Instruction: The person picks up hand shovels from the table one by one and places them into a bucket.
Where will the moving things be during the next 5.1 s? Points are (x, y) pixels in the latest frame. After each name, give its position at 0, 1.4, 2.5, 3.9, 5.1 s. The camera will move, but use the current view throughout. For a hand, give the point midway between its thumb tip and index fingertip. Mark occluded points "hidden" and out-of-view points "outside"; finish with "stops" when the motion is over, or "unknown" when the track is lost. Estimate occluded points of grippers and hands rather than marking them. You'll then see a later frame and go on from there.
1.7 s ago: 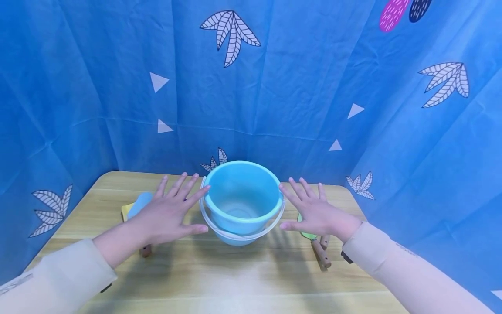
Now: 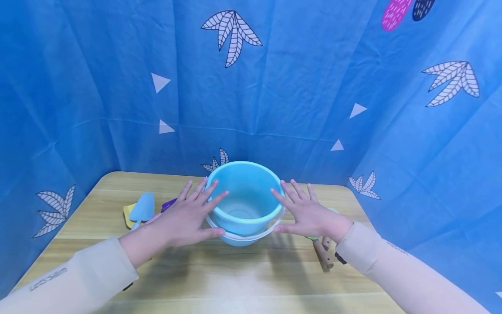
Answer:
right hand: (270, 209) (252, 210) (256, 224) (259, 229) (260, 236)

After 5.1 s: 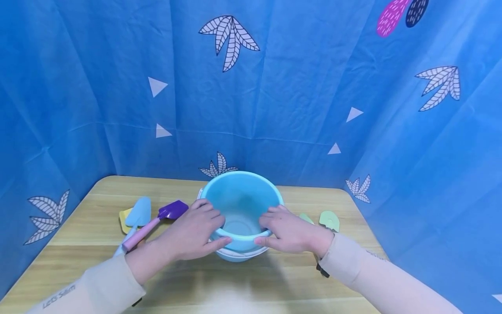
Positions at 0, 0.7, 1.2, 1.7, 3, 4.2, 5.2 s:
right hand: (258, 240) (258, 241) (258, 242) (263, 232) (306, 224) (320, 243) (324, 248)

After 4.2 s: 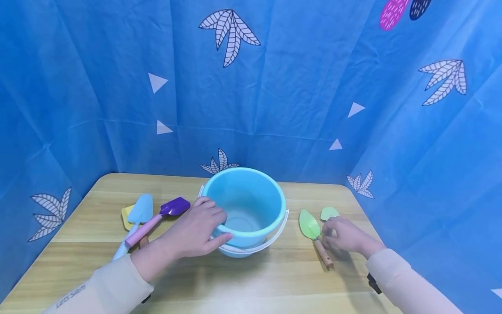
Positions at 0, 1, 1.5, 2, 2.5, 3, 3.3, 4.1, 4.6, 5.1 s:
pale green shovel with wooden handle: (329, 218) (333, 216) (333, 216) (329, 216) (332, 212) (328, 210) (330, 207) (333, 203) (338, 200) (342, 186)
right hand: (321, 239) (325, 244) (322, 243) (322, 238) (321, 223) (322, 212) (324, 209) (333, 200) (337, 195) (344, 183)

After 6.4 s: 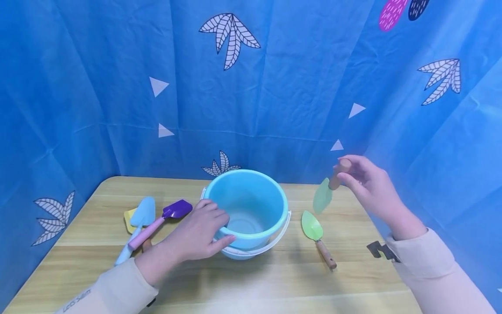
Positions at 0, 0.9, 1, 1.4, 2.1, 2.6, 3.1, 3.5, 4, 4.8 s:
pale green shovel with wooden handle: (330, 186) (317, 179) (315, 178) (301, 179) (278, 190) (266, 196) (258, 207) (252, 212) (249, 214) (239, 215)
right hand: (336, 168) (323, 161) (321, 159) (307, 159) (279, 172) (265, 185) (256, 198) (248, 200) (244, 202) (233, 203)

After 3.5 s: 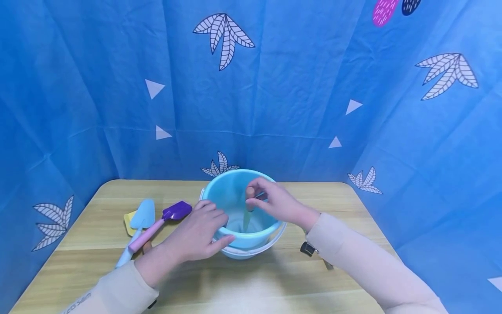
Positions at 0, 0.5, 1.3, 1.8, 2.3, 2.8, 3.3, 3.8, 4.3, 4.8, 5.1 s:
pale green shovel with wooden handle: (248, 210) (245, 213) (236, 214) (237, 215) (242, 215) (248, 216) (252, 218) (254, 218) stops
right hand: (244, 199) (240, 200) (230, 202) (230, 205) (238, 204) (247, 206) (252, 214) (255, 217) (256, 221) stops

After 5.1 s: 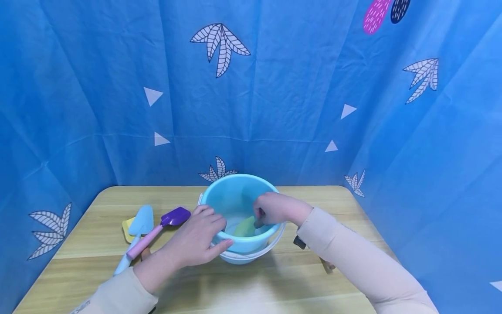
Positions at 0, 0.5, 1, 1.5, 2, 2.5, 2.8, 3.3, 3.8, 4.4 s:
right hand: (255, 225) (252, 222) (253, 216) (265, 210) (280, 206) (298, 207) (306, 212) (312, 226) (314, 239) (317, 244)

